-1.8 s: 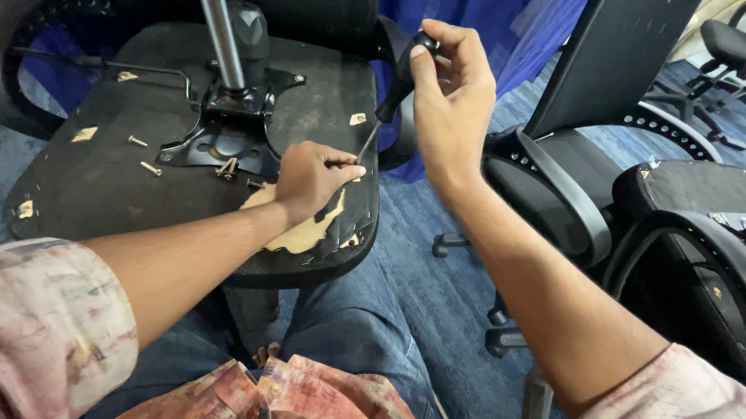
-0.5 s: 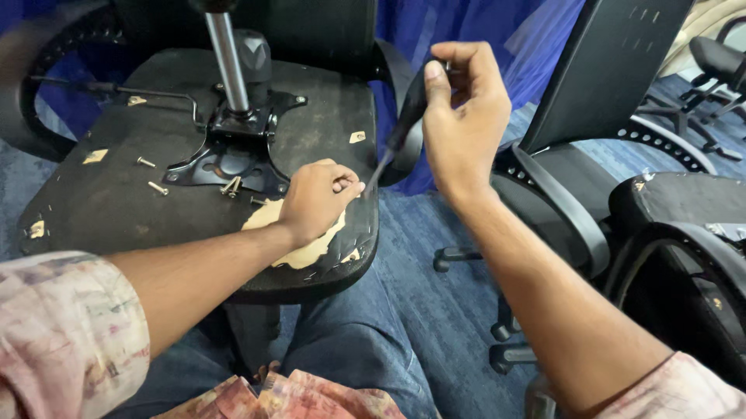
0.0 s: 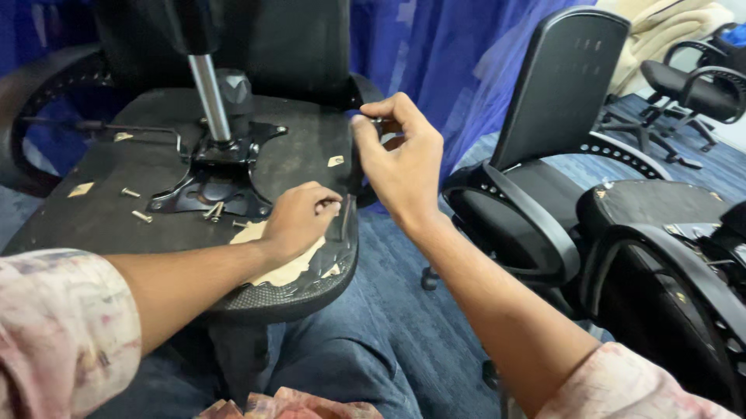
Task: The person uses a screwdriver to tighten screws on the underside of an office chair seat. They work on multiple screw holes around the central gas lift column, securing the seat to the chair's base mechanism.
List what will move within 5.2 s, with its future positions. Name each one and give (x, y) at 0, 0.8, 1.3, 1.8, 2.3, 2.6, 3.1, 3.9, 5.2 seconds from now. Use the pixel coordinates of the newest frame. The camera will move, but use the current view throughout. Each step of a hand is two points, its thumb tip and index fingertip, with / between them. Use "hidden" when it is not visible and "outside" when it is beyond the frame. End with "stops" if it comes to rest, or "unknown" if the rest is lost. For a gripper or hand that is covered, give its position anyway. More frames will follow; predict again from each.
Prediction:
left hand: (338, 205)/(340, 198) (345, 205)/(326, 202) (342, 209)/(339, 207) (344, 208)/(345, 202) (349, 209)/(345, 196) (352, 207)/(330, 210) (346, 209)/(339, 207) (349, 210)/(332, 212) (356, 208)/(346, 207)
right hand: (359, 117)/(365, 116) (346, 127)/(355, 126) (353, 127)/(363, 115) (373, 119)/(377, 113) (375, 116)/(372, 118) (356, 127)/(366, 124) (355, 125)/(372, 116) (362, 125)/(369, 119) (368, 124)/(373, 119)

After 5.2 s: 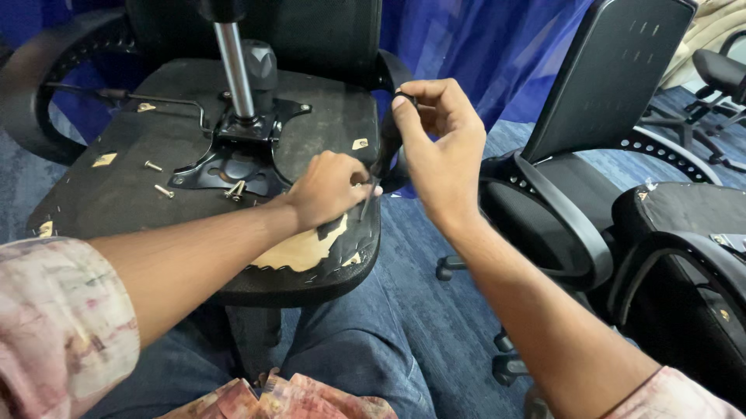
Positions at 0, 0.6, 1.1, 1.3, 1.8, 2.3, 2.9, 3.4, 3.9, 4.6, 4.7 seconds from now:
left hand: (375, 191)/(364, 189) (371, 189)/(359, 188) (364, 190)/(355, 188) (365, 192)/(356, 186) (367, 192)/(357, 186) (371, 190)/(356, 184) (365, 194)/(352, 184) (370, 182)/(349, 183) (367, 188)/(361, 180) (370, 199)/(360, 189) (367, 195)/(361, 191)
right hand: (399, 101)/(404, 95) (394, 100)/(402, 95) (394, 106)/(395, 98) (395, 105)/(403, 102) (385, 109)/(400, 103) (394, 109)/(406, 101) (387, 102)/(412, 105) (395, 97)/(406, 103) (401, 94)/(404, 100) (399, 101)/(411, 99) (400, 101)/(410, 97)

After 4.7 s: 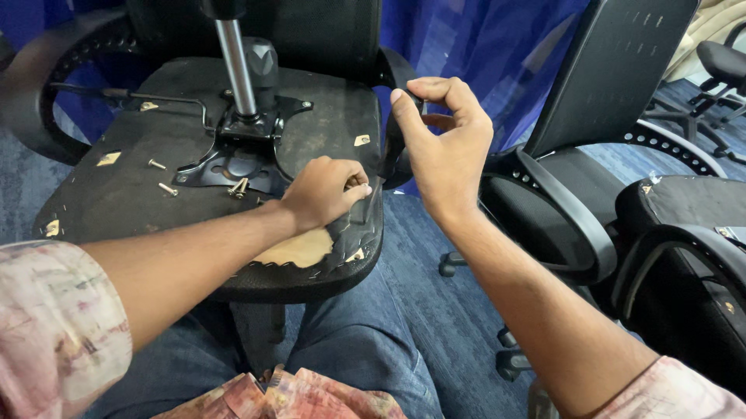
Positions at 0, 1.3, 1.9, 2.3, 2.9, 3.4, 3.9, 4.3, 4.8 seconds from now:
black-handled screwdriver: (393, 147) (390, 140) (394, 140) (396, 138) (389, 138) (374, 127) (362, 115) (358, 116) (354, 111)
worn chair seat with gas lift mechanism: (225, 173) (225, 173) (225, 173) (225, 173) (233, 182) (218, 183) (204, 179) (200, 178) (193, 167)
black mesh-back office chair with armrests: (259, 51) (259, 51) (259, 51) (259, 51) (270, 53) (276, 57) (303, 77) (317, 84) (343, 101)
silver screw: hidden (342, 192) (317, 177) (156, 190) stops
left hand: (368, 191)/(362, 187) (340, 189)/(343, 190) (315, 183)/(329, 165) (313, 198)/(312, 190) (318, 242)/(319, 218) (277, 252)/(280, 225) (359, 250)/(345, 194) (360, 203)/(346, 225) (272, 203)/(267, 251)
right hand: (399, 95)/(410, 92) (381, 112)/(403, 87) (383, 113)/(406, 90) (384, 114)/(406, 90) (376, 112)/(399, 86) (368, 92)/(392, 65) (356, 82)/(381, 52) (357, 82)/(383, 55) (351, 76)/(379, 51)

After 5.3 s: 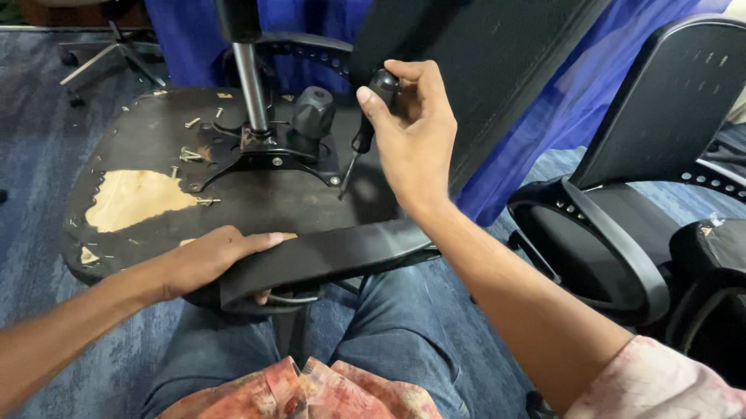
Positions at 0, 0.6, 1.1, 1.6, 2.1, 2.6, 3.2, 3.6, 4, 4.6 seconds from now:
black-handled screwdriver: (366, 130) (358, 118) (343, 117) (343, 115) (345, 115) (344, 115) (347, 113) (345, 113) (346, 115) (345, 122)
left hand: (280, 234)/(272, 291) (334, 188)/(339, 158) (342, 164)/(337, 168) (342, 165)/(337, 170) (343, 167)/(337, 174) (341, 179)/(337, 172) (340, 181)/(333, 174) (340, 180)/(330, 180) (341, 181)/(334, 176) (341, 181)/(337, 177)
right hand: (363, 96)/(387, 75) (363, 88)/(370, 59) (343, 90)/(340, 58) (343, 77)/(344, 56) (336, 76)/(349, 63) (329, 77)/(343, 63) (350, 66)/(353, 48) (349, 64)/(349, 46) (349, 65)/(346, 50) (337, 79)/(348, 75)

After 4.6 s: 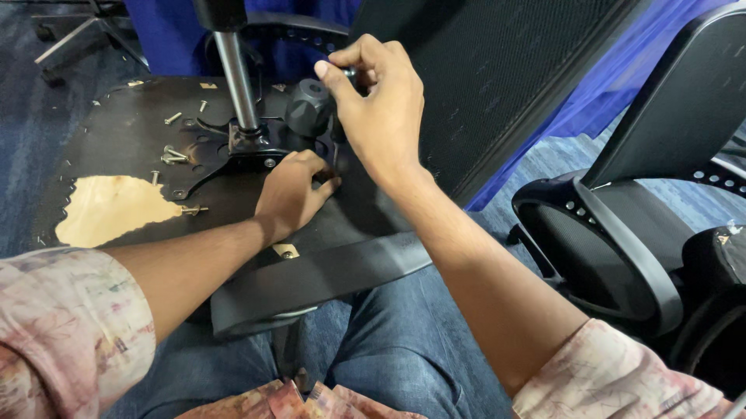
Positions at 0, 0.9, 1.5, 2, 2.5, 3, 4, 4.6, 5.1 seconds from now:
black-handled screwdriver: (338, 123) (330, 118) (338, 123) (335, 120) (332, 115) stops
right hand: (329, 75)/(342, 70) (332, 68)/(329, 47) (330, 71)/(342, 67) (328, 65)/(339, 56) (329, 64)/(333, 37) (329, 60)/(341, 42) (335, 54)/(341, 27) (325, 59)/(339, 48) (329, 59)/(335, 45)

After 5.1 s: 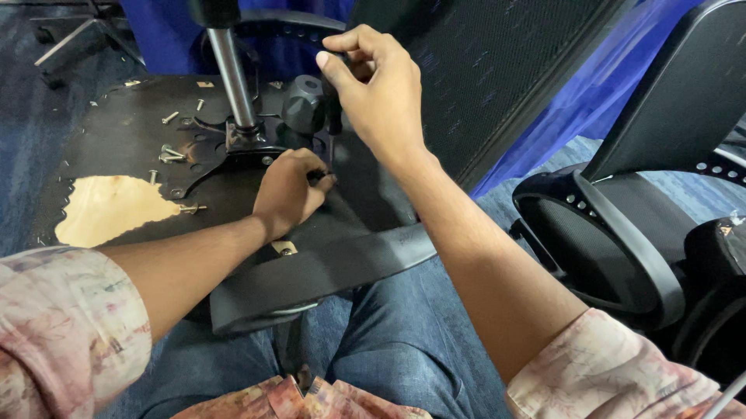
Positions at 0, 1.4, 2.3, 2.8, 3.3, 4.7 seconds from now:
right hand: (325, 57)/(331, 43) (333, 58)/(333, 44) (312, 60)/(340, 52) (316, 63)/(332, 60) (321, 54)/(325, 43) (330, 59)/(334, 49)

